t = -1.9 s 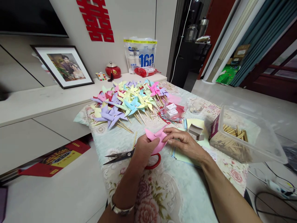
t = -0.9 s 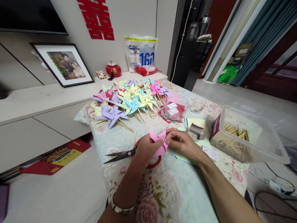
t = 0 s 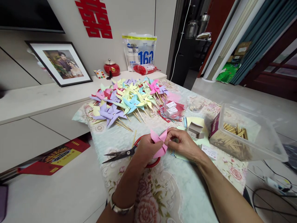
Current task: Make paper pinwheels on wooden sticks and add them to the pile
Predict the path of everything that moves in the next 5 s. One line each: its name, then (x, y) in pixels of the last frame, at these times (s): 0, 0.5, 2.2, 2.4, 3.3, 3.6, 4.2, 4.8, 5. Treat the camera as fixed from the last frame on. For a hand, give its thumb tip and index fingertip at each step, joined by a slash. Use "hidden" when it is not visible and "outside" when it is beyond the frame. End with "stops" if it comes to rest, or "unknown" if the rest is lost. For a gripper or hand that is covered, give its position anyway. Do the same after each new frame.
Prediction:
pink paper pinwheel: (160, 142) (160, 142) (159, 142) (159, 142) (157, 135) stops
left hand: (163, 142)/(160, 145) (164, 142)/(161, 145) (164, 142)/(160, 145) (164, 142)/(160, 145) (160, 136)/(158, 134) (161, 136)/(158, 134) stops
right hand: (166, 142)/(168, 145) (166, 141)/(168, 144) (167, 141)/(167, 144) (167, 141)/(167, 144) (224, 123)/(222, 119) (207, 133)/(203, 137) (196, 139)/(194, 142) (190, 139)/(191, 143) (192, 140)/(191, 143)

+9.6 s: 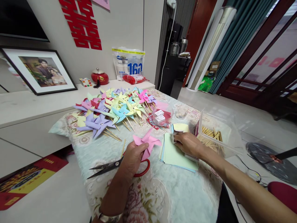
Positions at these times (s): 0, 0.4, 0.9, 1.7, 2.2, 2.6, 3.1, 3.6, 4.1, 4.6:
small open cardboard pin box: (176, 138) (175, 140) (178, 138) (179, 130) stops
small metal pin: hidden hidden hidden hidden hidden hidden hidden (153, 137) (147, 142) hidden
right hand: (179, 143)/(179, 146) (177, 139)/(181, 144) (181, 141)/(180, 137) (186, 136)/(181, 138) (185, 145)/(183, 148) (185, 141)/(185, 144) (185, 142)/(181, 144) (154, 138)/(154, 135) (150, 143)/(146, 142) (151, 142)/(149, 146)

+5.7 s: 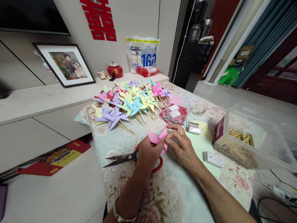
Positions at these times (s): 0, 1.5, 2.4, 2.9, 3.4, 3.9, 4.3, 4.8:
pink paper pinwheel: (159, 139) (162, 140) (162, 140) (162, 140) (164, 142) (172, 138) (177, 135) (176, 136)
left hand: (165, 141)/(162, 143) (165, 142)/(164, 142) (166, 142)/(163, 143) (167, 141)/(164, 142) (169, 143)/(165, 145) (157, 136)/(156, 136) (134, 141)/(136, 138) (134, 141)/(136, 139)
right hand: (167, 139)/(166, 143) (165, 140)/(167, 128) (165, 140)/(165, 131) (166, 139)/(166, 132) (166, 143)/(168, 144) (175, 137)/(173, 137) (180, 135)/(177, 133) (179, 135)/(177, 135)

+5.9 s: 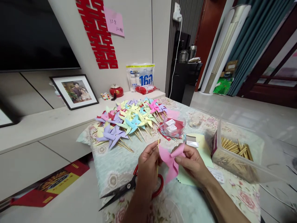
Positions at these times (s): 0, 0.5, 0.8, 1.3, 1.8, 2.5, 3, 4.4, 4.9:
pink paper pinwheel: (171, 160) (171, 164) (176, 159) (177, 161) (178, 161) (178, 161) (176, 160) stops
wooden stick: (158, 151) (161, 152) (165, 152) (171, 154) stops
left hand: (162, 148)/(160, 142) (163, 151)/(164, 146) (166, 156)/(167, 149) (169, 158)/(174, 151) (170, 158)/(175, 151) (171, 157)/(174, 152) (169, 159)/(172, 152) (169, 160)/(171, 152) (166, 159)/(171, 154)
right hand: (175, 159)/(171, 155) (172, 158)/(168, 161) (179, 152)/(173, 155) (181, 153)/(173, 156) (181, 154)/(174, 156) (180, 154)/(173, 157) (179, 154)/(172, 156) (179, 154)/(171, 157) (179, 154)/(171, 158)

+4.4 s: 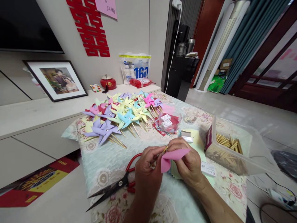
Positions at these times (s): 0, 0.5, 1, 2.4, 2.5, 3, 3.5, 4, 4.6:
pink paper pinwheel: (171, 157) (171, 157) (171, 157) (171, 156) (171, 156) (164, 149) (162, 151) stops
wooden stick: (164, 151) (164, 151) (163, 152) (166, 153) (166, 153) hidden hidden hidden (157, 179)
left hand: (165, 157)/(167, 148) (161, 156)/(167, 150) (159, 156)/(166, 151) (162, 159)/(167, 156) (163, 159)/(168, 157) (171, 157)/(167, 150) (166, 153)/(164, 166) (165, 154)/(165, 164) (165, 153)/(162, 163)
right hand: (175, 150)/(167, 153) (175, 150)/(166, 155) (173, 149)/(165, 154) (174, 150)/(168, 151) (174, 150)/(169, 152) (168, 146)/(168, 140) (172, 146)/(167, 140) (171, 146)/(164, 146) (170, 146)/(164, 143)

